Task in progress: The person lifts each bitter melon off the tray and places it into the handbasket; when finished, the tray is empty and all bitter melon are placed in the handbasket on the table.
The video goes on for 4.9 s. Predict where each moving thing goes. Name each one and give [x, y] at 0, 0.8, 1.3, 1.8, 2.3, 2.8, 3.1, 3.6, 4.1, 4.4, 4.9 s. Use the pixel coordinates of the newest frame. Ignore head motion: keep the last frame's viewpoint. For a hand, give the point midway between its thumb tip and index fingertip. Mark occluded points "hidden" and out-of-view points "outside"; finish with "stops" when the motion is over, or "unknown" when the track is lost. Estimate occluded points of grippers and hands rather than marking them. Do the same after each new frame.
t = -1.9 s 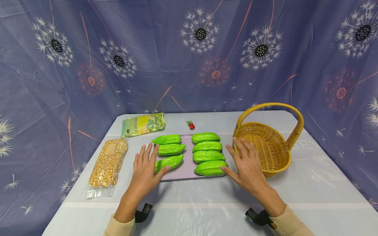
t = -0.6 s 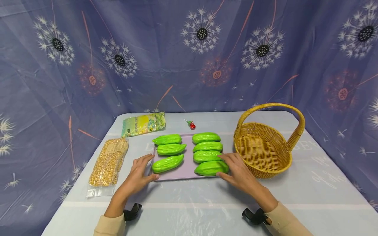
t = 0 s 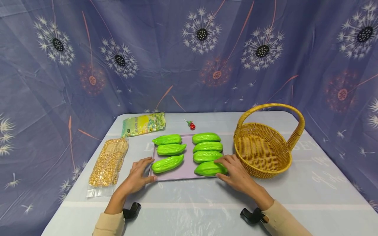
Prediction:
green bitter melon: [211, 168] [211, 167] [210, 169] [210, 168] [215, 163] [229, 154] [240, 147] [252, 141] [256, 134] [257, 131] [256, 129]
right hand: [216, 170] [215, 169] [215, 169] [215, 169] [222, 165] [236, 156] [248, 150] [262, 143] [266, 135] [266, 131] [265, 129]

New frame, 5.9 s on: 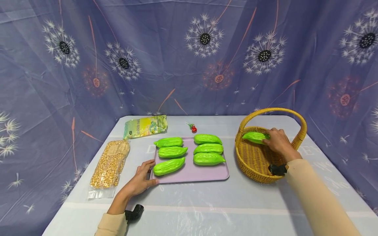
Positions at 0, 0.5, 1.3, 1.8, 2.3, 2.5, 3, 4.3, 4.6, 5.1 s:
right hand: [264, 137] [263, 139] [263, 139] [263, 133] [261, 132] [259, 133] [252, 141] [216, 158] [213, 157] [211, 156]

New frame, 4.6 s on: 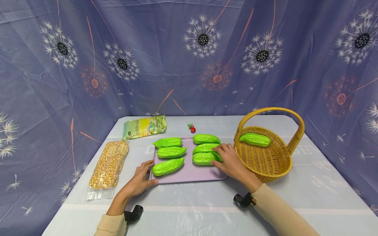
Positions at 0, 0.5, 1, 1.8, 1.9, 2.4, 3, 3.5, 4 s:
green bitter melon: [207, 159] [207, 158] [207, 161] [209, 158] [210, 157] [225, 148] [245, 143] [254, 141] [255, 139]
right hand: [212, 157] [210, 156] [210, 160] [213, 158] [215, 157] [231, 149] [254, 144] [262, 142] [263, 140]

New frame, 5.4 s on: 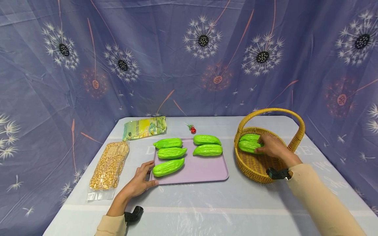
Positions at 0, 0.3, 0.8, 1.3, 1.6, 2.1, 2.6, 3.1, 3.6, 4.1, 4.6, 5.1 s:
right hand: [258, 148] [257, 148] [257, 148] [258, 148] [259, 148] [256, 143] [250, 142] [239, 149] [225, 154] [217, 153] [212, 151] [210, 149]

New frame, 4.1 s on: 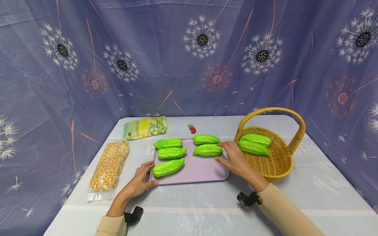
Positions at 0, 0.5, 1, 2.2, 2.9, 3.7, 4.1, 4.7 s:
green bitter melon: [209, 150] [208, 150] [207, 150] [205, 149] [208, 148] [226, 146] [242, 148] [256, 150]
right hand: [217, 153] [212, 151] [210, 149] [210, 149] [214, 149] [233, 149] [251, 151] [267, 154]

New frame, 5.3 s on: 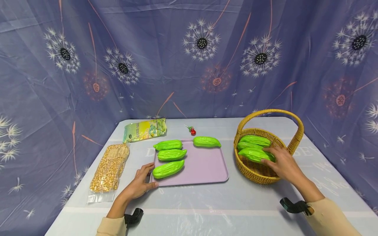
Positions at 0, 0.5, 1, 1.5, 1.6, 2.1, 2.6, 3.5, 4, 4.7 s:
right hand: [265, 157] [263, 159] [262, 158] [262, 158] [262, 158] [262, 155] [255, 154] [222, 155] [212, 150] [207, 142]

